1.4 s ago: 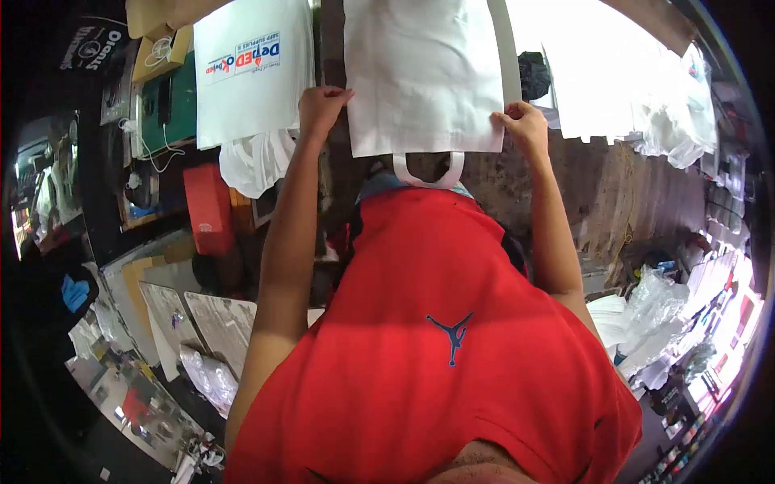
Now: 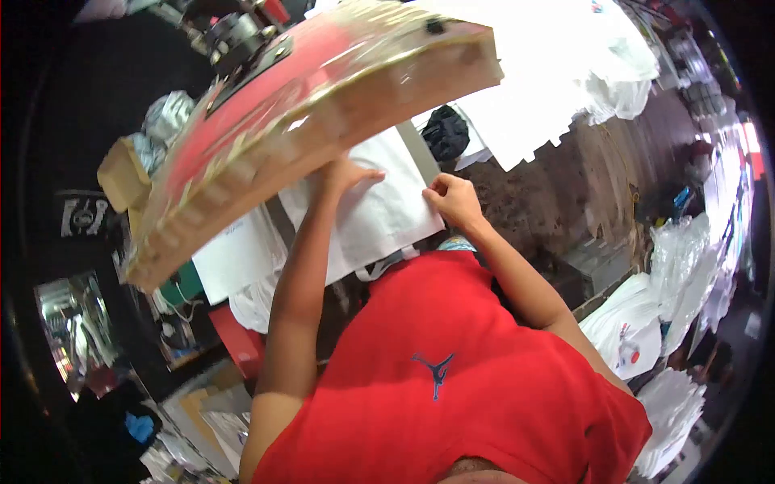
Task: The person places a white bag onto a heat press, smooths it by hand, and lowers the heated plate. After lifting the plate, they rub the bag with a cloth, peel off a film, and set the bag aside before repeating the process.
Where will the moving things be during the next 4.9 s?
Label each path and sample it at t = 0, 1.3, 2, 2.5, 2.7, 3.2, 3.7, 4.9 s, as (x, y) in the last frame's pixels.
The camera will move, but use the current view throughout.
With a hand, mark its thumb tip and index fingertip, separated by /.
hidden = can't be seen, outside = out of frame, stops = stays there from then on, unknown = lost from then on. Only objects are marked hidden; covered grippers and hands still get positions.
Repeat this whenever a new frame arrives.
white tote bag: (361, 200) (333, 200) stops
printed logo transfer film: hidden (408, 104) (414, 80) (360, 154) (344, 180) (337, 171) stops
left hand: (381, 176)/(353, 122) (382, 172)/(355, 108) (382, 173)/(353, 110) (324, 187)/(328, 182) (302, 187)/(303, 188) (297, 181)/(285, 176) (350, 214)/(321, 185) (365, 215)/(328, 192)
right hand: (427, 188)/(435, 187) (423, 65)/(425, 64) (440, 52)/(443, 54) (345, 202)/(348, 198) (320, 231)/(320, 220) (375, 210)/(387, 175) (378, 176)/(365, 151) (379, 181)/(366, 172)

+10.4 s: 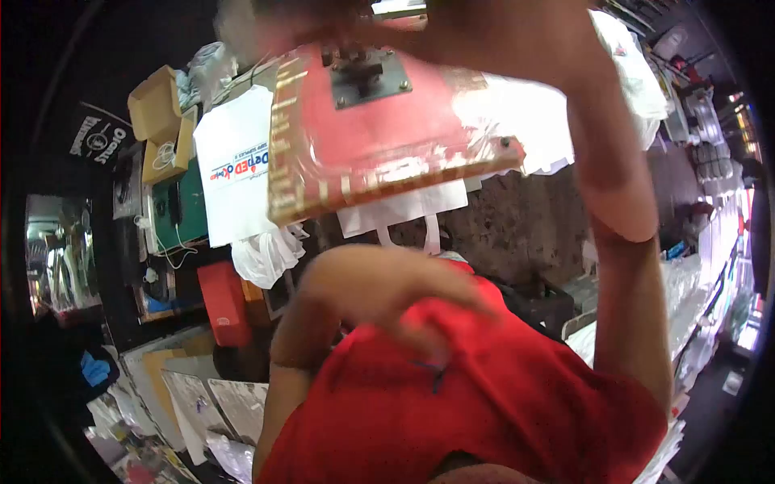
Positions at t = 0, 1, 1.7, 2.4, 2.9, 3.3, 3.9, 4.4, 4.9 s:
red heat press plate with lever: hidden (422, 110) (398, 133) stops

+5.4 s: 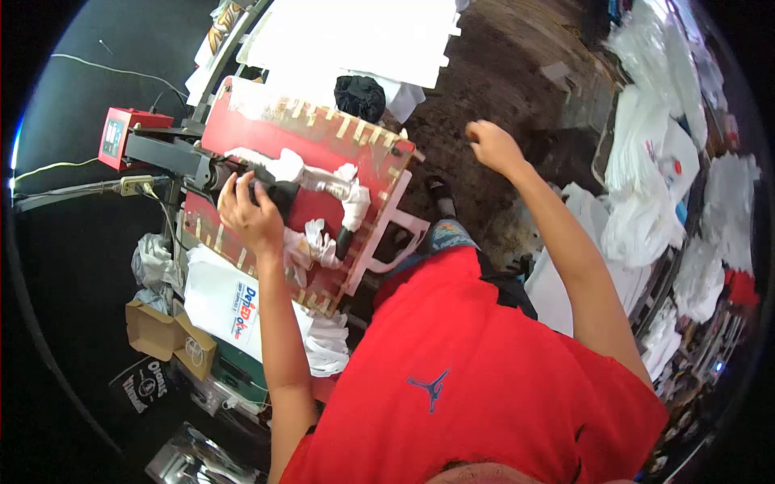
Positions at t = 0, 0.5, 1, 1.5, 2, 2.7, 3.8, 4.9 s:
black cloth: (360, 97) (354, 98) (375, 91) (400, 171) (404, 223) (320, 238) (320, 256) (293, 287)
left hand: (258, 183)/(251, 171) (255, 180)/(249, 169) (250, 186)/(243, 177) (410, 200)/(376, 135) (425, 234)/(390, 189) (237, 192)/(218, 214) (229, 194)/(214, 221) (232, 273)/(248, 246)
right hand: (475, 141)/(471, 132) (370, 109)/(352, 104) (396, 96)/(390, 83) (403, 149)/(399, 154) (415, 179)/(375, 200) (319, 255)/(306, 235) (323, 270)/(296, 244) (314, 304)/(260, 238)

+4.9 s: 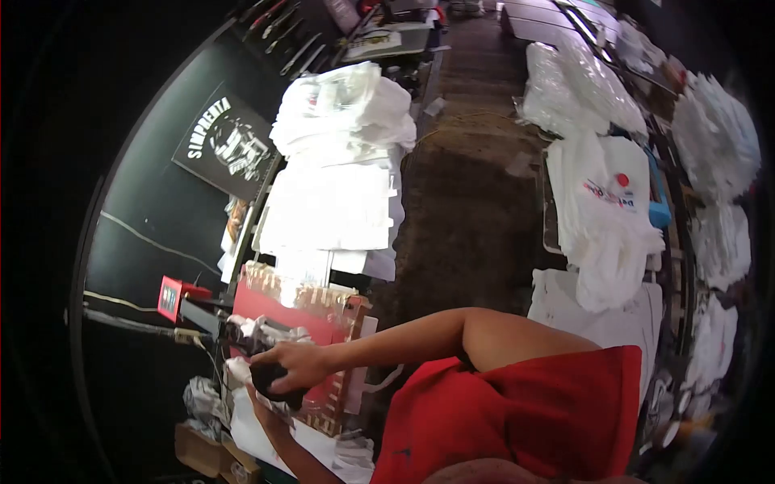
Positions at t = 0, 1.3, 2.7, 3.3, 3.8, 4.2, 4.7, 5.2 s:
red heat press plate with lever: (294, 345) (232, 366) stops
black cloth: (274, 380) (405, 363) hidden hidden (299, 341) (269, 385) (291, 326) (294, 382)
left hand: (252, 383)/(263, 371) (380, 384)/(367, 373) (366, 392)/(344, 381) (354, 379)/(334, 375) (361, 384)/(340, 378) (364, 388)/(343, 382) (358, 386)/(339, 383) (356, 385)/(334, 382)
right hand: (282, 387)/(259, 357) (396, 366)/(390, 363) (287, 372)/(278, 366) (295, 325)/(293, 323) (298, 349)/(297, 343) (273, 394)/(269, 388) (281, 327)/(282, 325) (291, 381)/(284, 373)

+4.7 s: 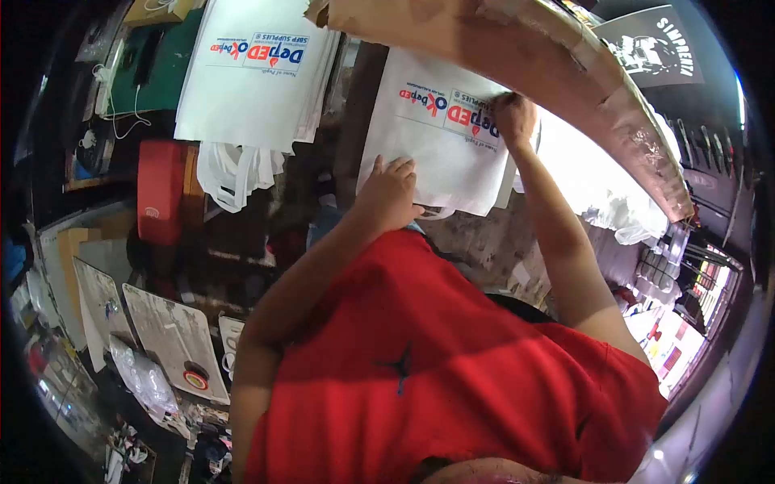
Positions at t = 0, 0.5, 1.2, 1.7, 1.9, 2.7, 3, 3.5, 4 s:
printed logo transfer film: (451, 111) (451, 111) (451, 111) (451, 111) (451, 111) (451, 111) (451, 111) (453, 111) (512, 108)
black cloth: (499, 106) (408, 96) (513, 98) (395, 99) (419, 95) (443, 75) (382, 97) (418, 86) (534, 131)
left hand: (418, 210)/(412, 171) (417, 206)/(414, 165) (422, 208)/(416, 167) (418, 209)/(415, 166) (421, 209)/(418, 168) (419, 195)/(414, 159) (395, 129)/(394, 120) (396, 128)/(397, 111) (376, 182)/(370, 182)
right hand: (499, 89)/(498, 89) (410, 89)/(424, 79) (506, 97)/(510, 88) (386, 99)/(399, 85) (416, 93)/(429, 77) (422, 86)/(431, 62) (393, 103)/(383, 74) (403, 113)/(405, 98) (545, 113)/(540, 111)

